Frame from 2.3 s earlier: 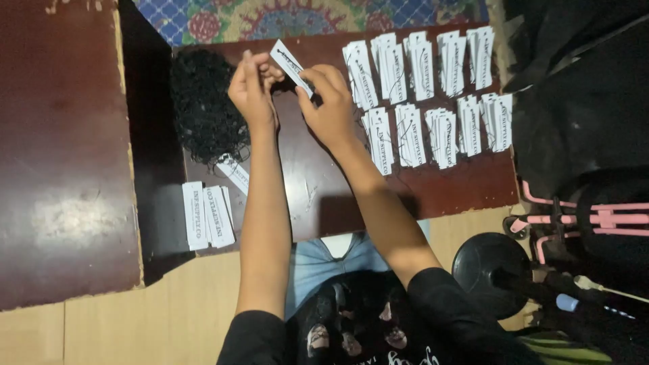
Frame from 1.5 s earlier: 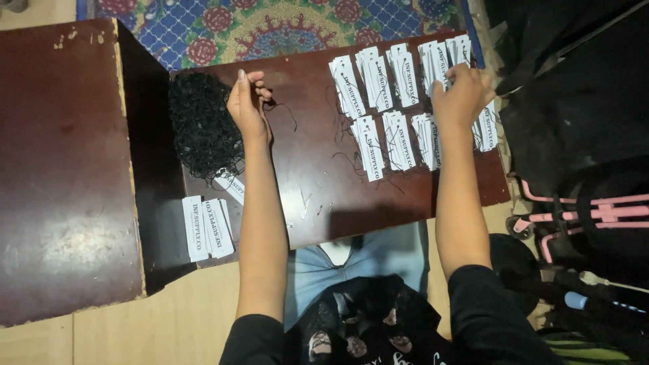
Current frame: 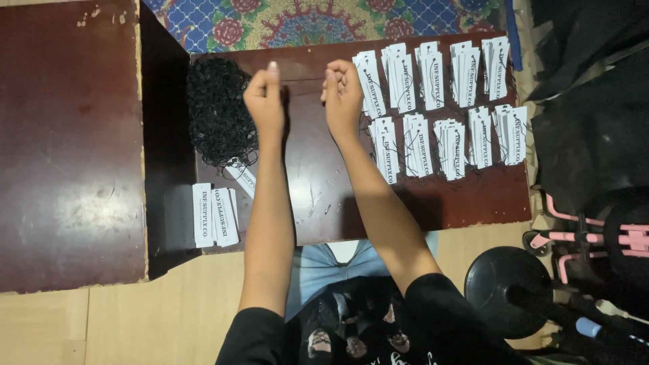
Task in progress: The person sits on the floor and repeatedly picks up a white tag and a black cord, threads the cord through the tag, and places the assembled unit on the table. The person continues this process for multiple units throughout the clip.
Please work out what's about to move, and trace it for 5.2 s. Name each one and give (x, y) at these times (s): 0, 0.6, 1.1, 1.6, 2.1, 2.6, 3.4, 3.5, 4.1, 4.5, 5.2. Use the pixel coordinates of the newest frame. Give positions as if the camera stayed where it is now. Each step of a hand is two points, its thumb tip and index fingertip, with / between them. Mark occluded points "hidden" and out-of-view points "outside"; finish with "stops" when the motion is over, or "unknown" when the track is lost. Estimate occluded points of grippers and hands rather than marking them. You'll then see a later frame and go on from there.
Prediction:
white printed tag: (243, 176) (243, 176) (243, 176) (243, 176) (243, 176) (243, 176) (235, 174) (234, 174) (232, 153) (277, 103) (306, 74)
thin black cord: (301, 80) (305, 77) (306, 76) (289, 80) (314, 77) (311, 77) (306, 77) (308, 77) (311, 79) (306, 76) (301, 75)
left hand: (273, 68)/(275, 95) (291, 70)/(289, 92) (302, 79)/(309, 67) (262, 74)/(271, 61) (303, 81)/(316, 73) (298, 88)/(305, 81) (308, 76)/(313, 76) (308, 75)/(312, 76) (307, 77)/(312, 78) (304, 76)/(306, 74) (298, 71)/(304, 76)
right hand: (330, 72)/(327, 70) (315, 74)/(311, 73) (308, 81)/(306, 76) (307, 87)/(305, 81) (315, 80)/(313, 80) (285, 89)/(281, 90) (251, 189)/(247, 195) (246, 188)/(246, 192) (252, 156)/(248, 159) (269, 105)/(277, 106) (314, 85)/(311, 65)

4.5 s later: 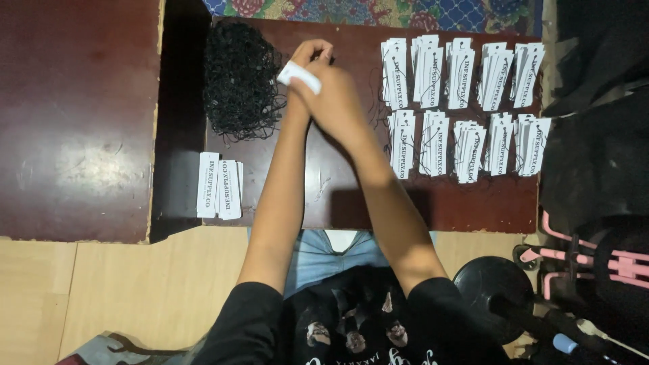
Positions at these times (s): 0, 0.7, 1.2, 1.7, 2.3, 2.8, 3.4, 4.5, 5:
white printed tag: (301, 77) (335, 51) (340, 68) (335, 71) (326, 67) (310, 60) (323, 59) (557, 137) (436, 142)
thin black cord: (331, 55) (328, 52) (326, 55) (328, 59) (318, 49) (313, 71) (321, 60) hidden hidden
left hand: (329, 54)/(331, 52) (326, 47)/(331, 54) (325, 51)/(330, 55) (329, 57)/(334, 60) (313, 45)/(315, 46) (286, 42)/(292, 42) (305, 42)/(310, 41) stops
right hand: (291, 79)/(298, 82) (339, 65)/(339, 44) (335, 66)/(337, 47) (340, 65)/(336, 58) (336, 78)/(330, 82) (341, 92)/(337, 95) (326, 78)/(327, 65) (520, 161)/(530, 161) (430, 158)/(437, 153)

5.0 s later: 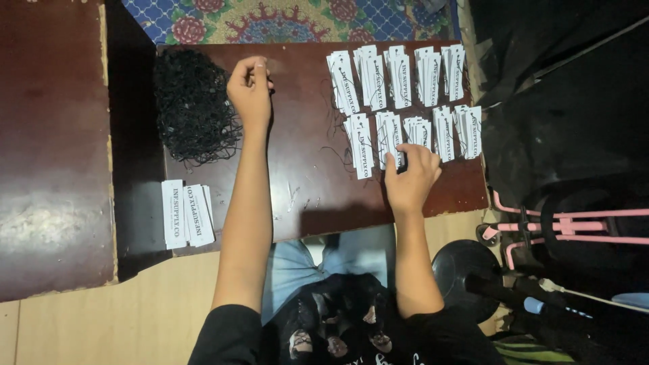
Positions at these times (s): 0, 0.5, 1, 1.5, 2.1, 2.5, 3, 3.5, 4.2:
white printed tag: hidden hidden hidden hidden hidden hidden (202, 210) (200, 211) (292, 84)
thin black cord: hidden hidden (242, 113) (237, 108) (279, 78) (258, 77) (270, 89) (283, 101) (278, 106)
left hand: (258, 61)/(266, 63) (251, 60)/(261, 59) (175, 79)/(184, 74) (172, 78)/(181, 73) (276, 71)/(274, 94) (192, 66)/(203, 57) (280, 80)/(284, 81) (275, 72)/(281, 80) (274, 73)/(277, 76)
right hand: (391, 155)/(396, 150) (345, 147)/(349, 142) (254, 103)/(254, 97) (243, 99)/(247, 101) (282, 73)/(280, 75) (285, 77)/(284, 82) (246, 97)/(244, 94) (202, 213)/(198, 187) (288, 77)/(297, 60)

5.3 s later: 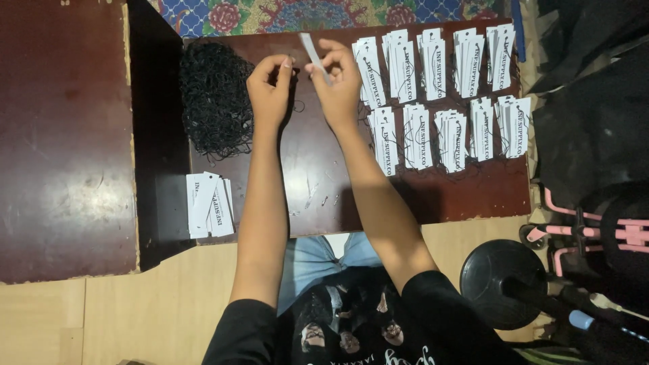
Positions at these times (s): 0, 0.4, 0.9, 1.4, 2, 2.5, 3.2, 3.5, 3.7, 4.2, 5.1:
white printed tag: (315, 58) (301, 61) (297, 66) (310, 77) (311, 69) (317, 68) (312, 67) stops
thin black cord: (298, 99) (299, 101) (299, 102) (299, 101) (303, 75) stops
left hand: (287, 61)/(293, 64) (290, 61)/(298, 59) (292, 64)/(301, 56) (295, 69)/(305, 64) (300, 69)/(306, 69) (303, 71)/(310, 67) (294, 66)/(303, 79) (300, 68)/(306, 78) (300, 68)/(308, 75) (302, 70)/(310, 76) (303, 75)/(313, 69)
right hand: (312, 66)/(320, 66) (314, 76)/(294, 48) (303, 68)/(295, 61) (301, 71)/(300, 65) (315, 64)/(308, 56) (323, 61)/(314, 52) (314, 64)/(310, 54) (310, 65)/(306, 56) (310, 65)/(305, 57) (309, 66)/(303, 58) (315, 64)/(309, 57)

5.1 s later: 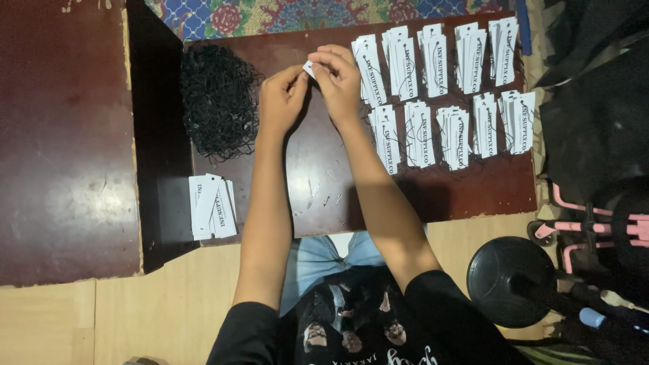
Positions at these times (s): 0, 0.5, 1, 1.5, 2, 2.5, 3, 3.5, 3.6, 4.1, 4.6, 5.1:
white printed tag: (310, 69) (311, 74) (312, 77) (314, 72) (312, 74) (311, 73) (304, 76) (279, 63) (282, 64) (283, 66) (332, 25) (456, 39)
thin black cord: (305, 72) (301, 73) (299, 71) (302, 70) (299, 69) (300, 71) (289, 61) (282, 70) (280, 71) (282, 69) hidden hidden
left hand: (303, 75)/(313, 70) (303, 72)/(311, 77) (299, 70)/(307, 62) (302, 73)/(312, 65) (298, 70)/(306, 75) (296, 75)/(303, 86) (282, 60)/(286, 64) (250, 56)/(254, 52) (253, 56)/(257, 52) (258, 56)/(264, 52) (265, 46)/(287, 55) (279, 49)/(291, 54)
right hand: (315, 65)/(309, 58) (306, 66)/(302, 59) (307, 69)/(299, 60) (314, 67)/(305, 56) (306, 68)/(300, 53) (309, 65)/(304, 67) (322, 60)/(316, 63) (309, 72)/(307, 67) (298, 76)/(298, 70) (294, 85)/(291, 72) (337, 61)/(339, 46) (452, 66)/(457, 55)

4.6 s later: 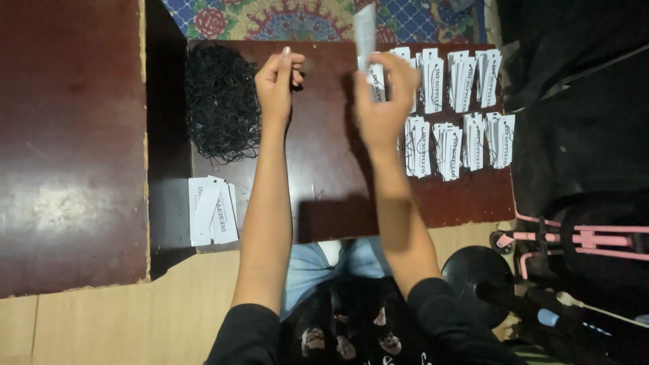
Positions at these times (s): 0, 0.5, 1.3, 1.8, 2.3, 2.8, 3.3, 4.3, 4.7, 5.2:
white printed tag: (365, 39) (462, 63) (439, 81) stops
thin black cord: hidden hidden hidden (275, 77) (271, 91) (315, 77) (308, 92) (314, 68) (323, 81) (326, 71)
left hand: (286, 52)/(304, 62) (296, 56)/(306, 62) (297, 56)/(307, 61) (244, 65)/(267, 78) (211, 75)/(249, 79) (304, 68)/(285, 95) (246, 56)/(252, 83) (300, 63)/(300, 81) (313, 70)/(313, 48) (325, 76)/(329, 72)
right hand: (362, 72)/(368, 58) (456, 86)/(463, 77) (434, 100)/(443, 93) (331, 99)/(329, 85) (276, 104)/(279, 102) (328, 68)/(324, 70) (349, 67)/(343, 66) (328, 65)/(323, 65) stops

